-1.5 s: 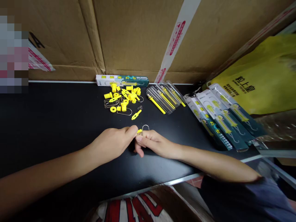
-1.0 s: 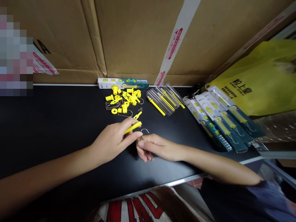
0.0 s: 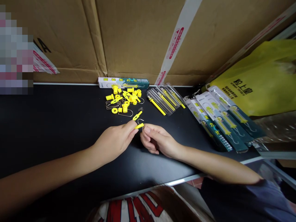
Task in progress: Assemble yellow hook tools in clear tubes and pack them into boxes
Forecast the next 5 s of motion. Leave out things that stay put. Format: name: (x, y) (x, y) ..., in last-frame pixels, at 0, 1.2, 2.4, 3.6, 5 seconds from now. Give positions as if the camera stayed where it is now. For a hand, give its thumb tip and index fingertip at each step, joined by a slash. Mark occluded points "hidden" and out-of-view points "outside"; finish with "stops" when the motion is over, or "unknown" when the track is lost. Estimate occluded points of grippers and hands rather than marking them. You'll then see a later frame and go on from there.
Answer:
right hand: (144, 128)/(149, 139) (140, 130)/(146, 143) (143, 129)/(145, 142) (144, 128)/(145, 141) (142, 131)/(145, 145)

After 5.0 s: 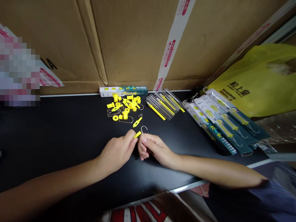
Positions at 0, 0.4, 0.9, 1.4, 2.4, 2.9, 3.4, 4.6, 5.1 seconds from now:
yellow plastic rod: (137, 134) (138, 135) (137, 135) (138, 135) (137, 136) (145, 154) (170, 207) (139, 137) (138, 138)

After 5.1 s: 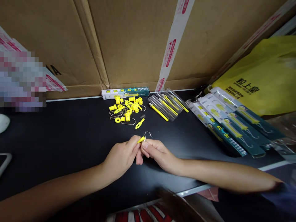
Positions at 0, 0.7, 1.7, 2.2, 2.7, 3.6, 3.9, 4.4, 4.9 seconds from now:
yellow plastic rod: (141, 140) (142, 137) (136, 191) (141, 170) (138, 155) (139, 151) stops
metal wire hook: (146, 136) (144, 136) (145, 207) (144, 173) (141, 154) (141, 151) (142, 148) (142, 159) (140, 151)
left hand: (138, 144)/(140, 148) (138, 141)/(140, 142) (142, 196)/(135, 208) (141, 177)/(136, 185) (138, 161)/(139, 158) (136, 157)/(136, 157) stops
right hand: (144, 142)/(149, 156) (140, 145)/(147, 159) (152, 221)/outside (145, 186)/(151, 195) (144, 163)/(151, 172) (141, 160)/(148, 170) (144, 154)/(148, 168) (143, 159)/(151, 169) (145, 156)/(149, 167)

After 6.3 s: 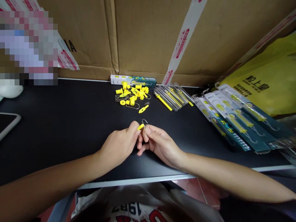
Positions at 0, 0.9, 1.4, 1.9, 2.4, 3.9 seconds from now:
left hand: (135, 132)/(135, 136) (136, 134)/(136, 138) (137, 130)/(135, 137) (137, 134)/(135, 140) (137, 133)/(136, 138) (140, 133)/(139, 142)

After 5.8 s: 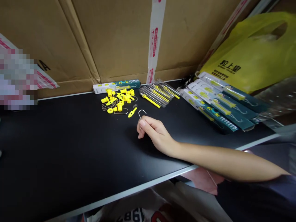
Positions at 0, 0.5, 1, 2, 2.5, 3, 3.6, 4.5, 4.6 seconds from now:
yellow plastic rod: hidden hidden (122, 154) (132, 139) (131, 139) (132, 139) (133, 139) (128, 137) (129, 139)
metal wire hook: (140, 115) (139, 114) (135, 125) (132, 135) (132, 136) (132, 137) (134, 136) stops
right hand: (141, 120)/(144, 136) (139, 122)/(136, 127) (134, 132)/(138, 133) (130, 144)/(135, 138) (131, 144)/(135, 140) (132, 142)/(136, 140) (131, 147)/(139, 143) (131, 141)/(130, 149) (131, 142)/(131, 149)

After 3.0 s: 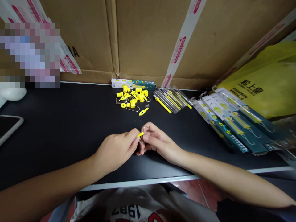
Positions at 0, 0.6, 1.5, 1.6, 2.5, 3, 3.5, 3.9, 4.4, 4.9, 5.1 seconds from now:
left hand: (136, 139)/(134, 143) (136, 139)/(133, 144) (134, 136)/(133, 140) (136, 137)/(135, 140) (136, 136)/(136, 141) (136, 136)/(136, 141) (136, 138)/(136, 144) (137, 137)/(137, 142) (136, 136)/(137, 141) (140, 137)/(136, 146) (141, 136)/(138, 148)
right hand: (142, 136)/(145, 135) (141, 140)/(148, 139) (141, 135)/(138, 143) (141, 136)/(139, 143) (144, 137)/(139, 149) (144, 134)/(145, 146) (142, 138)/(146, 151) (144, 135)/(146, 149) (145, 134)/(148, 148) (146, 135)/(149, 150) (143, 138)/(145, 151)

